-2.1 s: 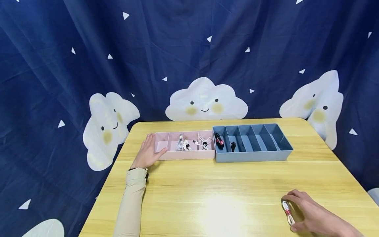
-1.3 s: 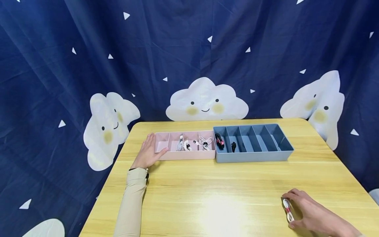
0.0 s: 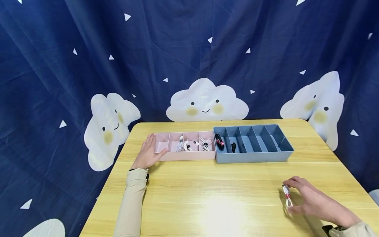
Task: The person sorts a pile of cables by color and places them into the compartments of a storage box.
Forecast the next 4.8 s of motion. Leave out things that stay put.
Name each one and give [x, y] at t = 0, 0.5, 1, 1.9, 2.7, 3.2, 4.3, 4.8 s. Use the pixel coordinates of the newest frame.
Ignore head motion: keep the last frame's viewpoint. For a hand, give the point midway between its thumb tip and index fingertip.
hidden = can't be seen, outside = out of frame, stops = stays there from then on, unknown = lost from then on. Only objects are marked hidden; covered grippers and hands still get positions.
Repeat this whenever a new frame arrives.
coiled white cable with red tie: [288, 196] [286, 187] [283, 177] [277, 166] [269, 160] [263, 156] [246, 148] [237, 144]
right hand: [285, 200] [283, 189] [280, 180] [273, 169] [266, 162] [260, 158] [243, 150] [234, 145]

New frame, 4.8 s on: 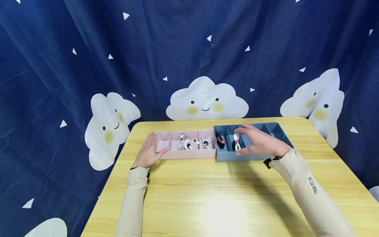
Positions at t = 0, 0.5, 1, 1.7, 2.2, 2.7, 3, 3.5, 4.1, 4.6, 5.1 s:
coiled white cable with red tie: [237, 142] [229, 139] [220, 137] [202, 135] [190, 134] [180, 135] [176, 135] [170, 136] [167, 137] stops
right hand: [234, 144] [226, 141] [217, 139] [199, 136] [187, 136] [178, 137] [173, 138] [168, 139] [165, 140] [165, 145] [165, 145]

